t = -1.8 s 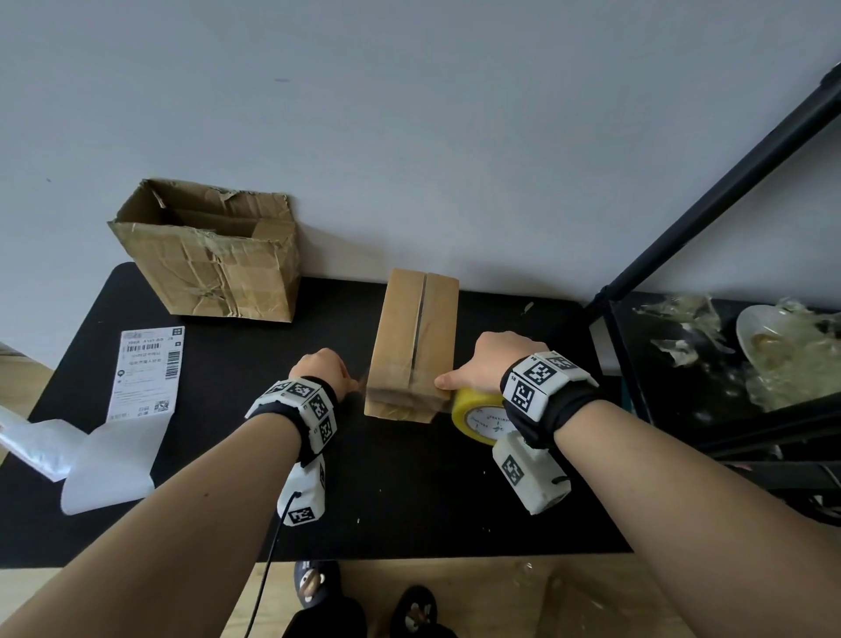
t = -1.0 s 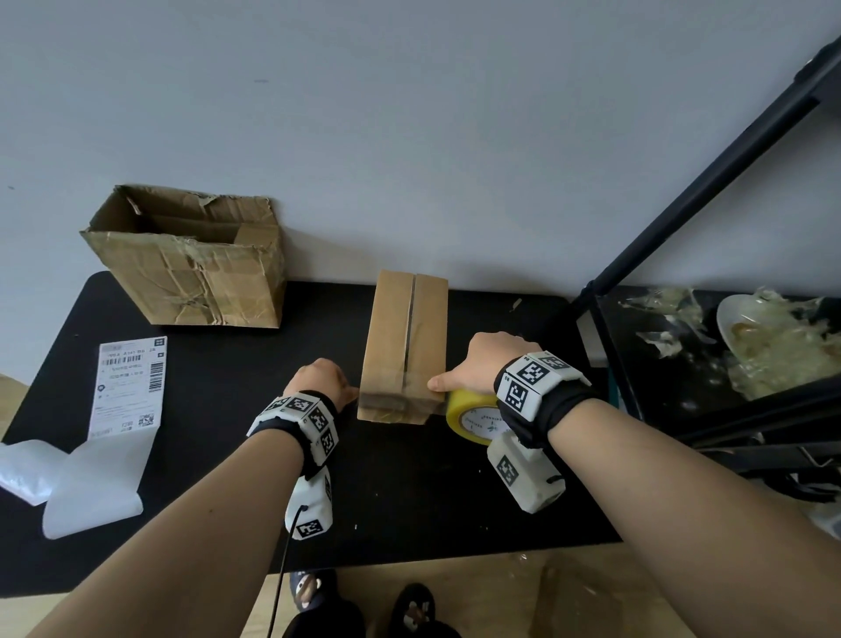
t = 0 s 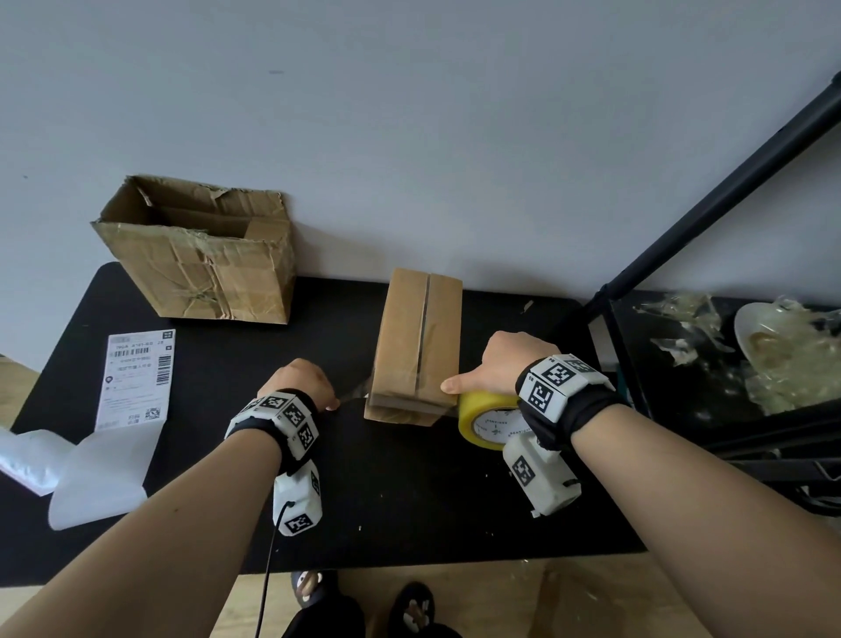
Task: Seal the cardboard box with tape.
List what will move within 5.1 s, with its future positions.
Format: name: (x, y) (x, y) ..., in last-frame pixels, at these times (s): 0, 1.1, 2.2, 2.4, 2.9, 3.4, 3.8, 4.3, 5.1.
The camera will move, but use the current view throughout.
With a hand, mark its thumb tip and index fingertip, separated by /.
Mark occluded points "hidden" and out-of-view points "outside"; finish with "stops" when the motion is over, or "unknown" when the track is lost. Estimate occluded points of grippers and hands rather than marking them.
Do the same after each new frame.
yellow and black utility knife: hidden (589, 366) (589, 366) (589, 366) (610, 360) (466, 386) (77, 499) outside outside
crumpled clear tape scrap: hidden hidden hidden hidden hidden hidden (343, 378) (342, 379) (311, 375)
left hand: (335, 404)/(331, 398) (398, 377)/(351, 366) (404, 378)/(355, 377) (398, 377)/(351, 378) (394, 374)/(343, 376) (372, 349)/(333, 376) (335, 368)/(326, 377) (334, 375)/(321, 382) (299, 386)/(313, 373)
right hand: (438, 384)/(496, 374) (459, 378)/(479, 398) (463, 357)/(479, 377) (522, 361)/(535, 361) (547, 365)/(563, 353) (463, 337)/(451, 325) (376, 388)/(371, 377) (342, 382)/(355, 383) (351, 381)/(344, 371)

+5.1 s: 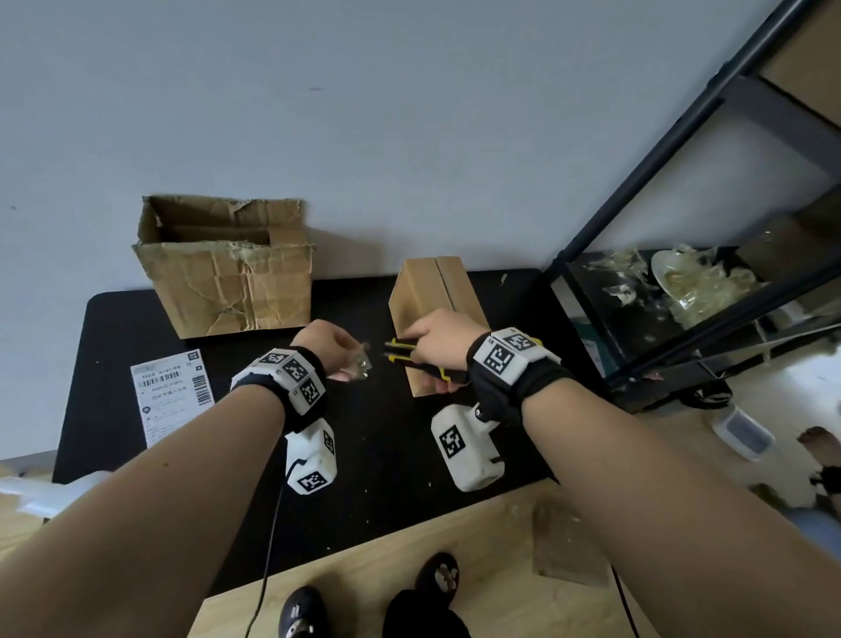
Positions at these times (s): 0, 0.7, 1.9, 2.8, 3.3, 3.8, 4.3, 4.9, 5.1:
small closed cardboard box: (434, 308) (434, 308) (446, 297) (451, 301) (452, 301) (450, 299) (449, 301) (453, 300) (459, 309)
yellow tape roll: (509, 363) (509, 363) (509, 363) (588, 350) (616, 344) (708, 354) stops
yellow and black utility knife: (418, 359) (491, 312) (623, 335) (617, 314) (619, 312) (644, 343) (602, 359) (622, 377) (632, 337)
crumpled clear tape scrap: (360, 362) (369, 386) hidden hidden hidden hidden hidden hidden hidden
left hand: (352, 373)/(359, 361) (365, 384)/(355, 386) (496, 336)/(496, 329) (500, 343)/(492, 329) (492, 342)/(491, 328) (490, 339)/(485, 329) (492, 339)/(484, 331) (492, 340)/(485, 332) (521, 327)/(508, 316)
right hand: (423, 350)/(405, 347) (450, 319)/(435, 292) (537, 351)/(529, 327) (551, 361)/(531, 331) (544, 359)/(530, 318) (568, 349)/(542, 328) (534, 360)/(518, 357) (552, 372)/(560, 384) (583, 337)/(564, 329)

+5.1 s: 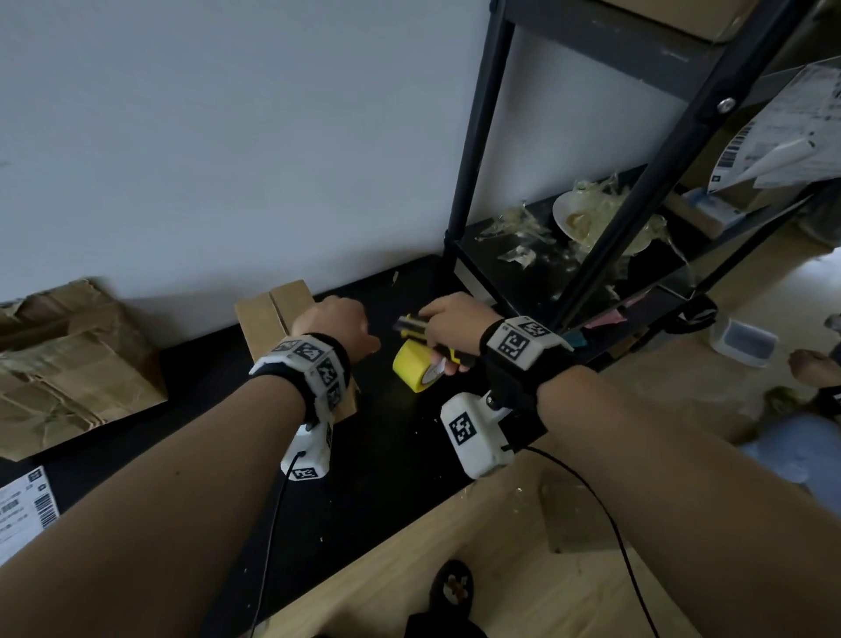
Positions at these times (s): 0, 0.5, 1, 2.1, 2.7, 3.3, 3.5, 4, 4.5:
small closed cardboard box: (282, 332) (282, 332) (282, 332) (291, 361) (293, 360) (293, 362) (293, 361) (292, 359) (299, 353)
yellow tape roll: (418, 364) (499, 290) (451, 299) (414, 323) stops
yellow and black utility knife: (431, 338) (502, 285) (450, 301) (419, 319) (419, 319) (419, 319) (419, 319) (419, 319) hidden
left hand: (377, 339)/(363, 330) (467, 328)/(455, 283) (411, 324)/(402, 328) (308, 393)/(269, 376) (295, 422)/(275, 376) (278, 423)/(276, 380) (285, 429)/(275, 381) (299, 419)/(276, 378) (322, 342)/(259, 334)
right hand: (431, 335)/(419, 329) (503, 309)/(494, 277) (444, 332)/(434, 296) (305, 390)/(300, 343) (335, 386)/(308, 352) (355, 381)/(301, 341) (344, 381)/(299, 339) (329, 392)/(305, 346) (350, 317)/(333, 313)

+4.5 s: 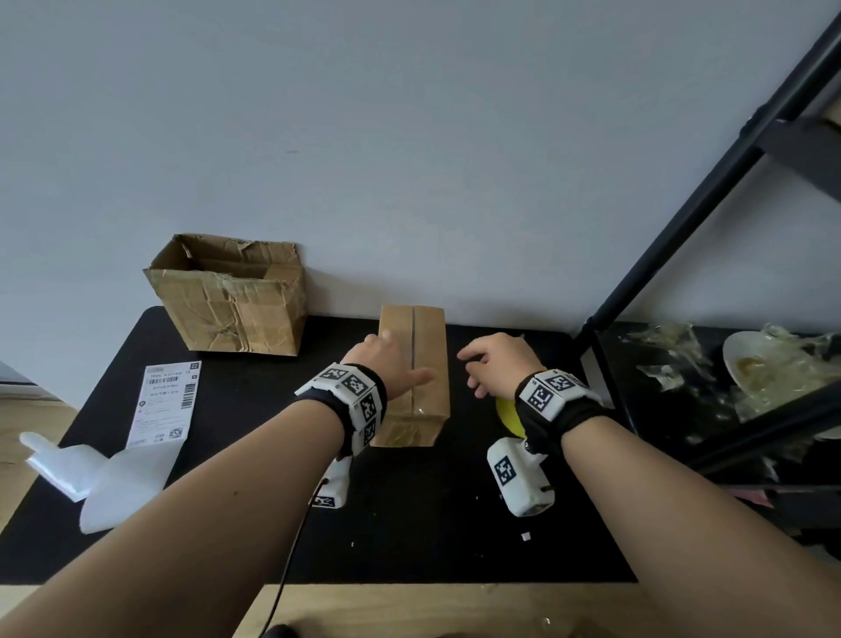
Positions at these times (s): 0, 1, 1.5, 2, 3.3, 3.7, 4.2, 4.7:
small closed cardboard box: (414, 372) (421, 360) (418, 406) stops
yellow tape roll: (510, 413) (510, 413) (510, 413) (551, 399) (534, 319) (516, 324) (476, 330) (473, 314)
yellow and black utility knife: hidden hidden (556, 400) (560, 390) (579, 455) stops
left hand: (434, 371)/(386, 339) (373, 347)/(344, 350) (486, 348)/(496, 325) (522, 426)/(529, 407) (525, 269)/(508, 284) (523, 288)/(501, 299) (492, 274)/(483, 296) (471, 265)/(465, 275)
right hand: (468, 361)/(454, 349) (428, 373)/(448, 352) (552, 388)/(554, 383) (538, 424)/(560, 383) (541, 320)/(539, 298) (536, 318)/(531, 292) (491, 324)/(496, 280) (499, 324)/(502, 284)

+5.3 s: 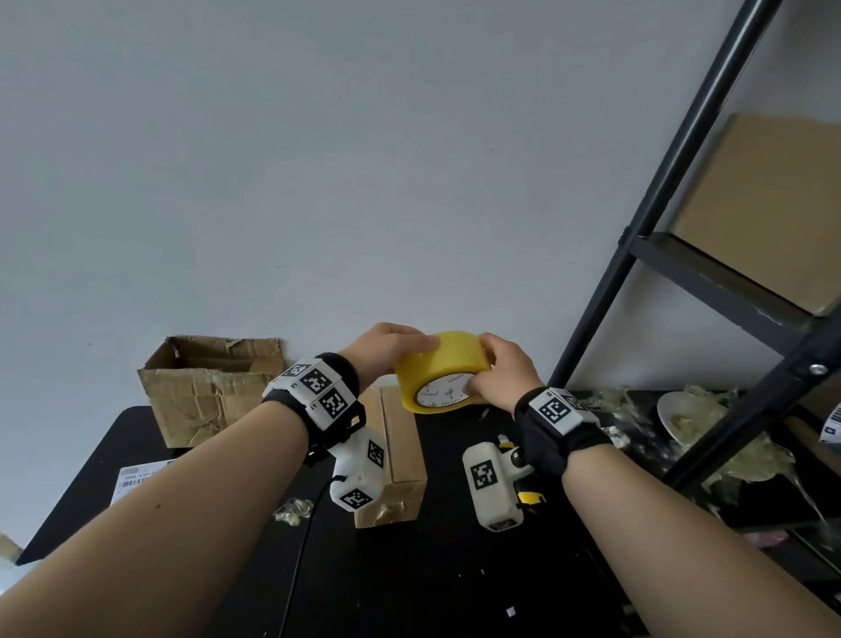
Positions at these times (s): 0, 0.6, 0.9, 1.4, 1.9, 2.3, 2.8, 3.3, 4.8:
yellow tape roll: (442, 372) (437, 382) (434, 388) (429, 396) (431, 393) (432, 395) (437, 386) (416, 386) (435, 392)
left hand: (439, 342)/(437, 349) (429, 350)/(425, 357) (429, 356)/(423, 363) (429, 356)/(423, 365) (434, 355)/(428, 366) (422, 359)/(422, 370) (413, 362)/(420, 369) (430, 365)/(427, 366) (433, 340)/(432, 348)
right hand: (465, 387)/(464, 353) (471, 369)/(453, 343) (470, 372)/(448, 348) (464, 375)/(442, 350) (467, 369)/(444, 350) (466, 372)/(443, 352) (472, 382)/(455, 352) (470, 369)/(461, 360) (450, 366)/(438, 338)

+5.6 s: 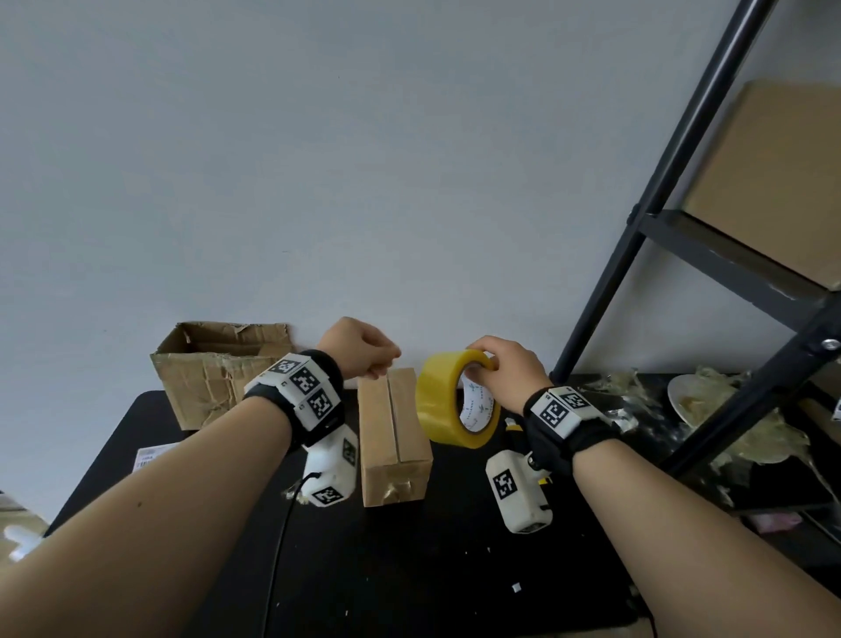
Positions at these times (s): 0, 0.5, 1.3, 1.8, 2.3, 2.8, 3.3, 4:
yellow tape roll: (457, 399) (397, 417) (366, 400) (373, 387) (377, 358) (392, 339) (397, 331) (392, 340)
left hand: (396, 350)/(397, 357) (318, 453)/(321, 436) (313, 484)/(281, 480) (364, 335)/(367, 373) (382, 364)/(381, 354) (412, 328)/(398, 330) (416, 325)/(403, 324) (405, 340)/(402, 336)
right hand: (465, 362)/(462, 358) (405, 382)/(404, 379) (372, 376)/(379, 378) (374, 352)/(373, 351) (399, 367)/(388, 332) (408, 348)/(400, 309) (409, 340)/(403, 294) (406, 351)/(394, 303)

